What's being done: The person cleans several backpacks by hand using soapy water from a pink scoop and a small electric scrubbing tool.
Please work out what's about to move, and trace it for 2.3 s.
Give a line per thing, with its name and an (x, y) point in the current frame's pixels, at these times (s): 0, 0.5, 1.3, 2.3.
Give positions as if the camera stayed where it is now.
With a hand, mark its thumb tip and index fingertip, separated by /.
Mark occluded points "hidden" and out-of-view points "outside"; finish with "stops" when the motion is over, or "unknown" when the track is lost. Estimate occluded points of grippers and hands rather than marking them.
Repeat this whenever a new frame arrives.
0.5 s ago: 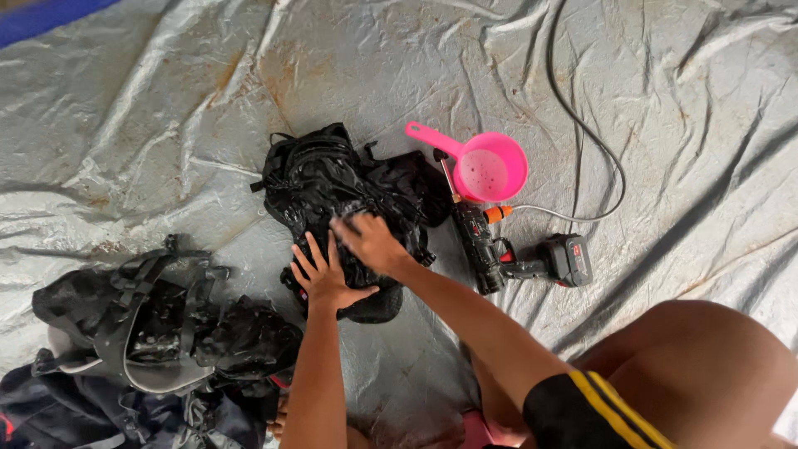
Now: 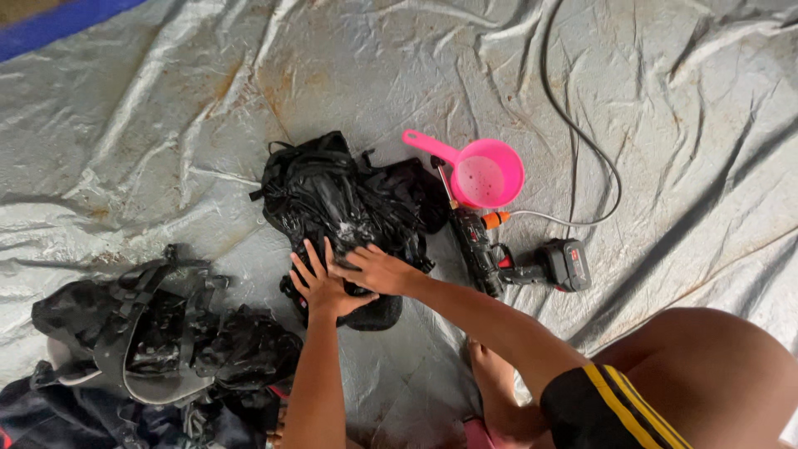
small dark scrubbing brush: (353, 259) (349, 244) (349, 254) (367, 199)
left hand: (376, 295)/(326, 237) (376, 295)/(325, 238) (378, 294)/(326, 238) (363, 290)/(312, 253)
right hand: (344, 277)/(337, 270) (341, 252)/(332, 249) (342, 271)/(335, 264) (355, 207)/(354, 192)

